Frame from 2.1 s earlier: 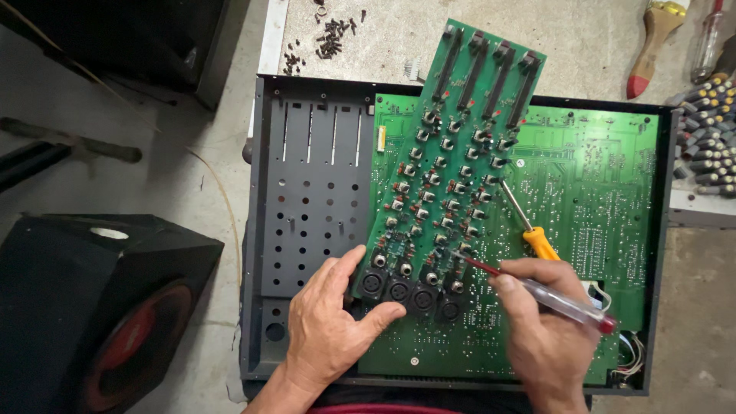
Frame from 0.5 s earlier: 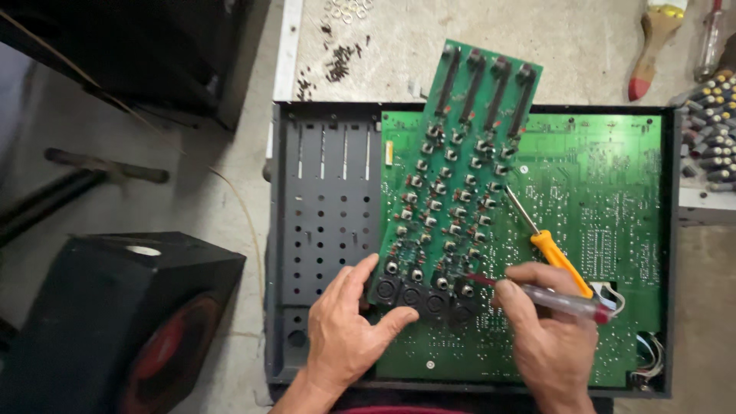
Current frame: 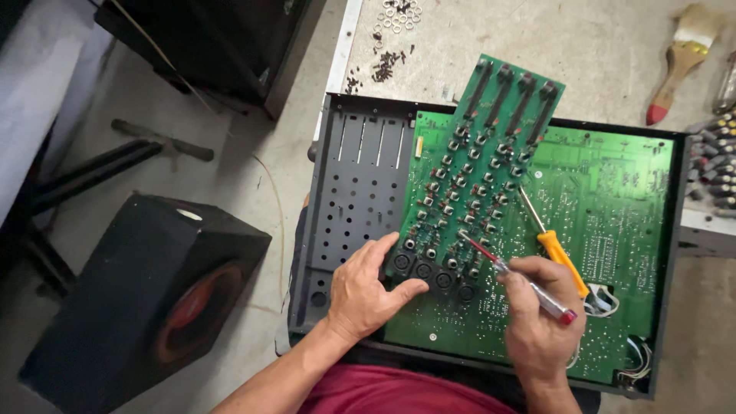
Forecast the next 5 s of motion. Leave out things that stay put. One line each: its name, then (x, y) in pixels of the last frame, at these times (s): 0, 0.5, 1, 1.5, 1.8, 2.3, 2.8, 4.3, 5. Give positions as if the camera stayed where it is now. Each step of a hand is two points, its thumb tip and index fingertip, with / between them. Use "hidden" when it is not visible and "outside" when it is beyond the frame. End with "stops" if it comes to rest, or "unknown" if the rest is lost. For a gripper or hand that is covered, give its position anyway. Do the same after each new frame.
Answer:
narrow green circuit board with faders and jacks: (475, 181) (472, 182) (460, 185) (457, 180) (480, 163) (489, 168) (469, 192) stops
clear tester screwdriver with red shaft and cap: (520, 279) (542, 259) (532, 249) (554, 242) (583, 234) (571, 236) (544, 252) (485, 315) (478, 305)
left hand: (426, 286)/(394, 234) (415, 284)/(385, 235) (402, 228)/(388, 219) (408, 228)/(403, 224) (418, 239)/(426, 216) (448, 256)/(440, 224) (455, 302)/(392, 211) (448, 329)/(426, 231) (448, 326)/(414, 227)
right hand: (516, 276)/(521, 260) (550, 267)/(542, 241) (556, 259)/(530, 234) (583, 250)/(552, 222) (610, 249)/(591, 217) (580, 236)/(574, 216) (548, 256)/(544, 237) (472, 313)/(488, 295) (466, 304)/(484, 291)

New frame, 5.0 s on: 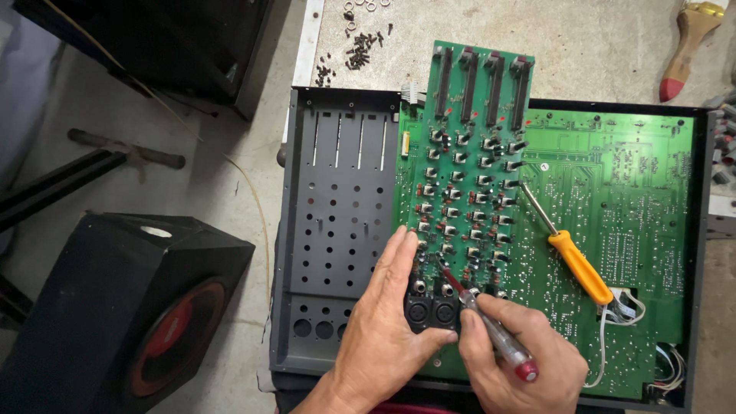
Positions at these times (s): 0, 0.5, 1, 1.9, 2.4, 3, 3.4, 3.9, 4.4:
clear tester screwdriver with red shaft and cap: (483, 315) (472, 316) (496, 327) (478, 318) (477, 317) (468, 312) (458, 314) (463, 316) (539, 290)
left hand: (451, 340)/(406, 232) (448, 335)/(412, 237) (449, 339)/(408, 234) (451, 337)/(406, 233) (451, 334)/(408, 233) (451, 337)/(408, 235) (438, 329)/(408, 234) (445, 333)/(404, 232) (445, 338)/(403, 232)
right hand: (469, 315)/(488, 299) (456, 312)/(474, 298) (488, 328)/(503, 313) (464, 317)/(479, 297) (464, 316)/(476, 297) (456, 315)/(469, 295) (444, 313)/(458, 295) (450, 317)/(460, 295) (535, 293)/(546, 270)

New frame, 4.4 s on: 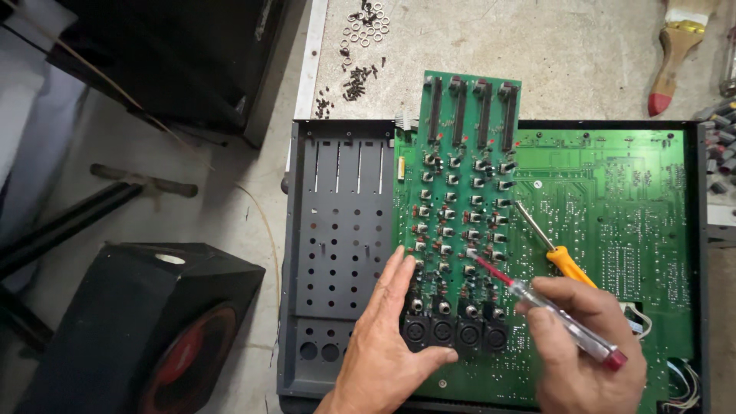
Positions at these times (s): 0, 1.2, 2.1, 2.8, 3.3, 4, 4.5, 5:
clear tester screwdriver with red shaft and cap: (544, 306) (488, 291) (490, 291) (530, 302) (484, 311) (475, 314) (469, 315) (475, 318)
left hand: (453, 359)/(406, 252) (465, 361)/(390, 249) (465, 358)/(391, 247) stops
right hand: (540, 310)/(550, 285) (482, 300)/(486, 276) (484, 301)/(488, 274) (528, 307)/(534, 287) (477, 320)/(493, 300) (465, 318)/(472, 291) (456, 318)/(470, 293) (463, 320)/(474, 297)

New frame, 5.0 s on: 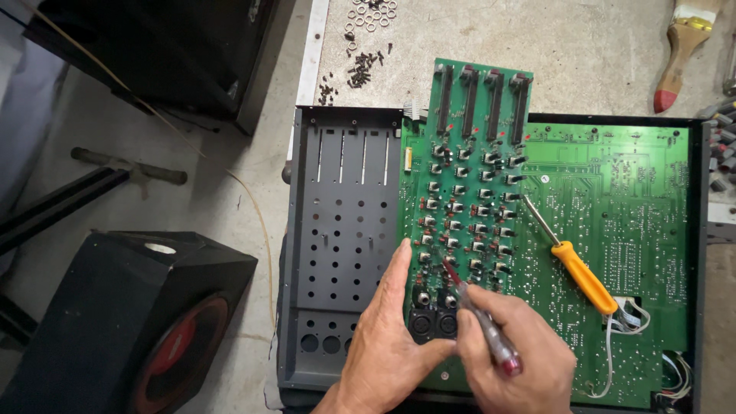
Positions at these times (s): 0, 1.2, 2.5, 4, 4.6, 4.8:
narrow green circuit board with faders and jacks: (471, 199) (471, 199) (469, 203) (481, 211) (473, 204) (474, 202)
clear tester screwdriver with red shaft and cap: (476, 310) (465, 306) (528, 299) (536, 297) (533, 293) (536, 290)
left hand: (460, 346)/(398, 241) (452, 341)/(397, 240) (466, 353)/(409, 253) outside/(555, 409) (460, 296)/(420, 256) (462, 296)/(425, 257)
right hand: (464, 312)/(475, 290) (457, 312)/(465, 288) (516, 302)/(521, 282) (528, 306)/(535, 284) (522, 301)/(522, 280) (522, 297)/(521, 276)

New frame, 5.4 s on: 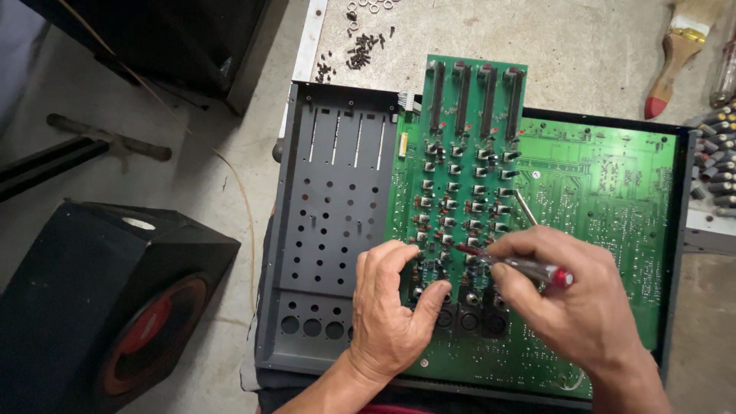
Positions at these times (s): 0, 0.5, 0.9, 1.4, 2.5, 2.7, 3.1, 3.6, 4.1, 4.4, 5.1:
clear tester screwdriver with red shaft and cap: (511, 262) (522, 275) (511, 271) (514, 268) (499, 304) (517, 300) (537, 297) (525, 295) (527, 284) (527, 291) (530, 293)
right hand: (500, 269)/(499, 250) (511, 279)/(507, 258) (502, 278)/(498, 258) (503, 276)/(500, 257) (485, 307)/(490, 285) (502, 302)/(506, 281) (526, 296)/(528, 279) (512, 299)/(515, 279) (519, 291)/(516, 272) (520, 300)/(518, 277) (521, 301)/(520, 281)

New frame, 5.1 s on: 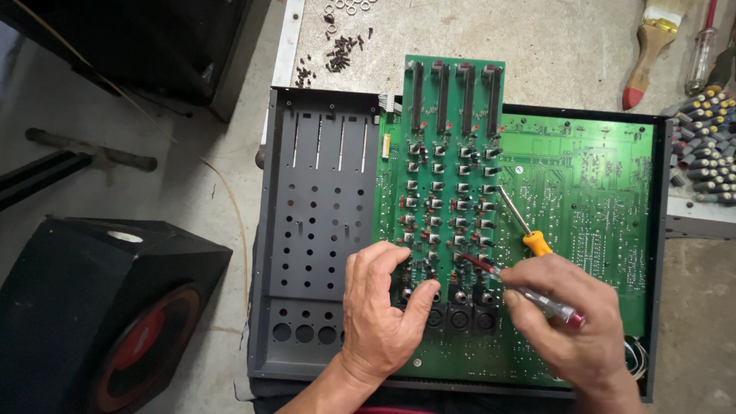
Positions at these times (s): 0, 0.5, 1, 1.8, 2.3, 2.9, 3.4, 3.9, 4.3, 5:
clear tester screwdriver with red shaft and cap: (520, 286) (521, 284) (539, 293) (501, 283) (536, 303) (497, 309) (491, 310) (500, 314) (491, 310) (530, 321)
left hand: (433, 285)/(405, 251) (432, 285)/(404, 251) (426, 285)/(399, 251) (429, 285)/(402, 250) (429, 285)/(401, 250) (439, 302)/(403, 252) (441, 300)/(405, 253) (438, 300)/(404, 252) (440, 300)/(405, 253) (434, 298)/(402, 252)
right hand: (511, 295)/(510, 276) (512, 292)/(510, 273) (528, 297)/(530, 276) (492, 286)/(496, 270) (526, 306)/(532, 286) (485, 308)/(505, 293) (479, 306)/(497, 292) (487, 310)/(502, 296) (478, 311)/(493, 296) (517, 324)/(532, 305)

